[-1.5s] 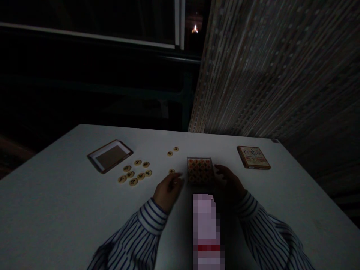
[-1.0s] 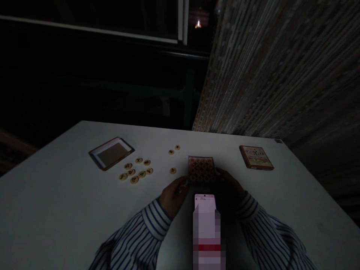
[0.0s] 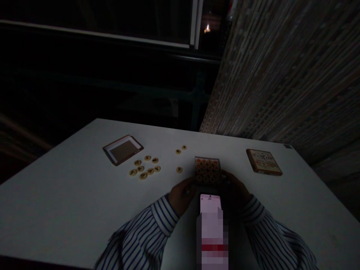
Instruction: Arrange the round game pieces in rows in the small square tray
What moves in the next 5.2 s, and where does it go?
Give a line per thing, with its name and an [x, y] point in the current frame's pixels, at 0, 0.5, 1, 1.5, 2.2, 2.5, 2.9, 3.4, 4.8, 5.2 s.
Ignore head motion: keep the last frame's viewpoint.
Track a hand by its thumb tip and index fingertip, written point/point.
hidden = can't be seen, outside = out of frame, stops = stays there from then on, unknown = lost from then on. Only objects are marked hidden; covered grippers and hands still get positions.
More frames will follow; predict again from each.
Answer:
round wooden chess piece: [157, 168] [157, 168] [157, 168] [157, 168] [158, 170] [157, 169] [156, 167] [162, 166] [192, 158] [195, 159]
left hand: [194, 190]/[198, 179] [180, 190]/[183, 187] [158, 182]/[160, 178] [156, 176]/[158, 168] [157, 173]/[157, 167] [157, 172]/[157, 166] [157, 171]/[155, 163] [163, 170]/[161, 162] [193, 162]/[192, 155] [195, 162]/[193, 155]
right hand: [220, 184]/[217, 170] [219, 180]/[215, 174] [186, 178]/[185, 174] [172, 176]/[172, 170] [169, 178]/[167, 170] [170, 176]/[169, 168] [172, 173]/[169, 165] [177, 171]/[175, 162] [198, 159]/[194, 157] [199, 159]/[196, 156]

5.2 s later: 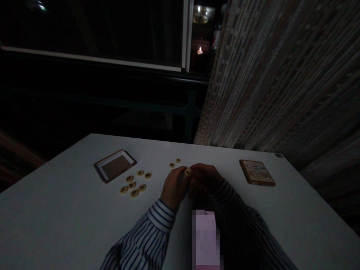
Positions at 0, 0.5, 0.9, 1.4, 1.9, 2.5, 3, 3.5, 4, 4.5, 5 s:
left hand: [188, 176]/[187, 169] [185, 178]/[184, 174] [186, 178]/[185, 176] [184, 177]/[182, 175] [186, 177]/[183, 175] [185, 177]/[182, 174] [186, 177]/[185, 173] [185, 177]/[185, 174] [185, 178]/[185, 175] stops
right hand: [192, 172]/[189, 170] [192, 176]/[190, 174] [192, 178]/[189, 176] [191, 179]/[188, 175] [192, 179]/[188, 176] [191, 179]/[188, 174] [190, 180]/[187, 174] [187, 180]/[185, 176] [189, 180]/[187, 177] [197, 181]/[193, 176] [202, 182]/[199, 178]

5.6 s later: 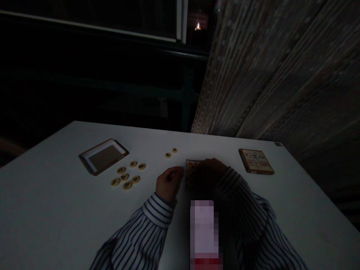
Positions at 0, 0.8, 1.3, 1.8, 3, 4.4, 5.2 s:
left hand: [182, 171]/[181, 169] [183, 173]/[183, 170] [183, 172]/[183, 170] [183, 173]/[183, 170] [183, 173]/[183, 170] [188, 194]/[190, 183] [188, 195]/[190, 183]
right hand: [197, 178]/[200, 175] [196, 179]/[198, 176] [198, 179]/[199, 177] [198, 180]/[198, 178] [192, 182]/[192, 178] [213, 190]/[211, 174] [213, 189]/[209, 175]

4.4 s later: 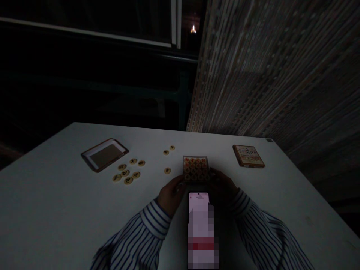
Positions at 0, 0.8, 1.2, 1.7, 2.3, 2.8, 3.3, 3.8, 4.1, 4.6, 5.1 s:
left hand: [185, 186]/[186, 176] [185, 187]/[187, 176] [185, 187]/[187, 177] [185, 187]/[186, 177] [181, 186]/[183, 181] [180, 188]/[183, 184] [171, 199]/[175, 192] [155, 203]/[160, 195] [135, 200]/[143, 194] [105, 192]/[109, 185] [113, 184]/[113, 175]
right hand: [209, 183]/[207, 169] [208, 181]/[205, 169] [208, 181]/[205, 169] [207, 182]/[204, 170] [208, 181]/[208, 171] [211, 180]/[210, 170] [210, 176]/[207, 169] [195, 172]/[192, 168] [177, 172]/[173, 169] [143, 179]/[141, 176] [129, 179]/[126, 177]

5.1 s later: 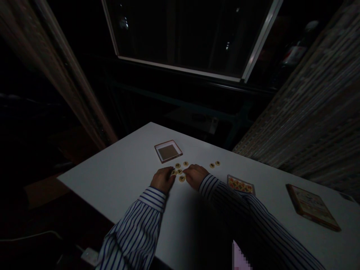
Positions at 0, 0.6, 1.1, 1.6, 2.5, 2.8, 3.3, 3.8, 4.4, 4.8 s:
round wooden chess piece: [174, 173] [174, 173] [172, 171] [179, 172] [200, 176] [206, 177] [213, 178] [221, 180] [229, 178] [233, 178]
left hand: [174, 175]/[174, 168] [174, 175]/[175, 169] [174, 173]/[173, 167] [181, 176]/[177, 168] [201, 180]/[200, 171] [208, 181]/[206, 173] [214, 182]/[214, 174] [223, 184]/[222, 176] [230, 182]/[230, 173] [235, 182]/[234, 173]
right hand: [187, 176]/[183, 173] [183, 177]/[179, 172] [186, 176]/[182, 172] [195, 177]/[190, 170] [214, 180]/[209, 172] [219, 182]/[214, 173] [228, 182]/[222, 174] [235, 183]/[229, 176] [243, 181]/[237, 177] [249, 180]/[243, 177]

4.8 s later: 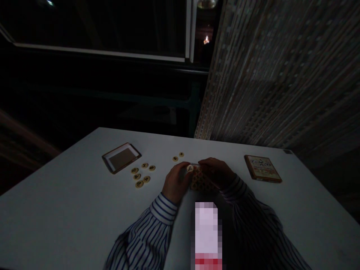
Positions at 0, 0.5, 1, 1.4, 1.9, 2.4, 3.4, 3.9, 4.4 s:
left hand: [190, 173]/[189, 164] [192, 178]/[190, 168] [191, 179]/[190, 169] [191, 179]/[189, 170] [189, 175]/[188, 170] [187, 173]/[187, 169] [187, 174]/[187, 170] [188, 174]/[190, 170] [188, 174]/[187, 172]
right hand: [201, 167]/[198, 165] [198, 171]/[195, 170] [197, 175]/[194, 174] [196, 174]/[193, 170] [195, 173]/[191, 169] [194, 175]/[191, 173] [191, 176]/[189, 172] [192, 178]/[190, 173] [200, 176]/[199, 170]

